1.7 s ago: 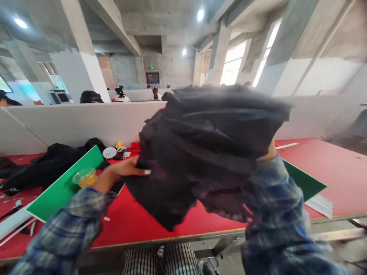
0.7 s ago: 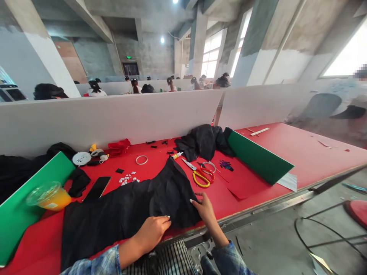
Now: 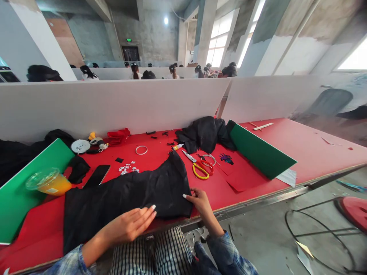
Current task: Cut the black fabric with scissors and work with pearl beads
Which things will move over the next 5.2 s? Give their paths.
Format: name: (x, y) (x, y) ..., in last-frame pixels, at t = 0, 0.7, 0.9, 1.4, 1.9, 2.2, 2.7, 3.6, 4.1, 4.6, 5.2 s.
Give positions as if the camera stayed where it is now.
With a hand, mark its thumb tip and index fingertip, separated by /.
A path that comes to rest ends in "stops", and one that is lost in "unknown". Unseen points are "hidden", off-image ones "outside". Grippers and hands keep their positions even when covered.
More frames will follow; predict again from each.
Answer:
red paper with black design: (236, 170) (230, 166) (230, 164) (241, 158) (236, 168) (245, 161) (261, 148) (234, 159) stops
left hand: (139, 221)/(154, 216) (103, 203)/(114, 190) (105, 205)/(110, 194) (116, 201)/(122, 194) (123, 199)/(129, 192) (119, 201)/(122, 193) (122, 200)/(126, 194) (132, 207)/(138, 203) (150, 213)/(156, 201) (166, 224)/(172, 211) (173, 225)/(176, 218)
right hand: (184, 194)/(186, 191) (225, 169)/(227, 166) (229, 168)/(227, 168) (272, 155)/(269, 157) (245, 175)/(241, 172) unknown

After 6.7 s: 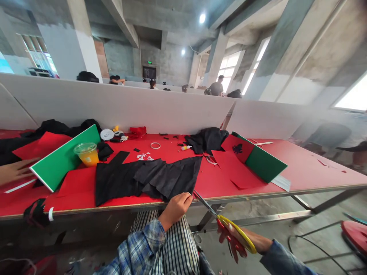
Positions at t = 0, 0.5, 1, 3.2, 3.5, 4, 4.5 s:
scissors with yellow and red handles: (222, 222) (216, 211) (217, 205) hidden (218, 209) (212, 208) (211, 209)
left hand: (188, 202)/(193, 198) (192, 208)/(194, 207) (194, 209)/(195, 208) (192, 209)/(194, 210) stops
right hand: (230, 225)/(219, 234) (219, 210)/(218, 225) (215, 209)/(227, 224) unknown

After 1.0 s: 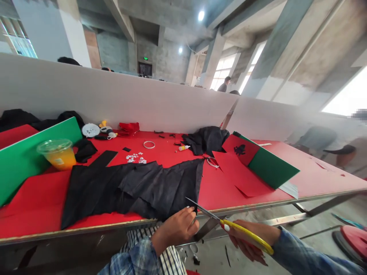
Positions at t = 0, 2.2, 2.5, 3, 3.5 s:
scissors with yellow and red handles: (227, 225) hidden (224, 225) (218, 225) (216, 226)

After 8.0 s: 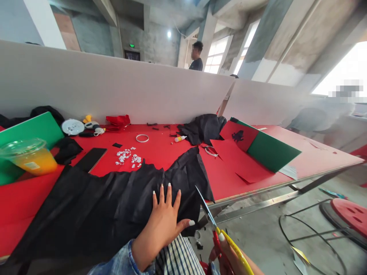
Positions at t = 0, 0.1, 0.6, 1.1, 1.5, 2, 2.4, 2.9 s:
black fabric piece: (118, 214) (118, 216) (141, 200) (170, 186) (165, 195) (160, 199) (157, 196) (150, 179)
scissors with yellow and red handles: hidden (218, 226) (216, 197) (225, 196) (221, 198) (219, 203) (212, 201) (221, 210)
left hand: (191, 220)/(179, 192) (196, 221)/(180, 192) (173, 172)/(179, 160) (195, 163)/(191, 164) (191, 169)/(194, 167) (188, 154)/(189, 157) (184, 172)/(187, 167) (193, 183)/(190, 165)

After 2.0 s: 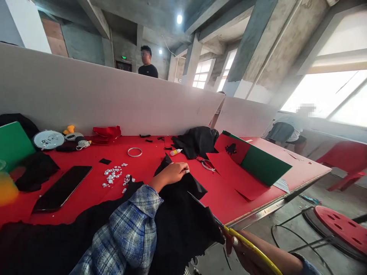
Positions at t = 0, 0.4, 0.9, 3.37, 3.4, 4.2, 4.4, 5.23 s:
black fabric piece: (158, 229) (156, 226) (148, 206) (113, 250) (114, 250) (112, 252) stops
scissors with yellow and red handles: (228, 231) (222, 230) (233, 241) outside outside outside outside outside
left hand: (188, 171)/(189, 174) (187, 193)/(188, 186) (199, 208)/(192, 184) (197, 270)/(203, 249) (197, 270)/(203, 250) outside/(202, 256) outside/(200, 258) (183, 263)/(191, 252)
right hand: (229, 237)/(229, 253) (224, 243)/(224, 245) (234, 241)/outside outside outside outside outside outside

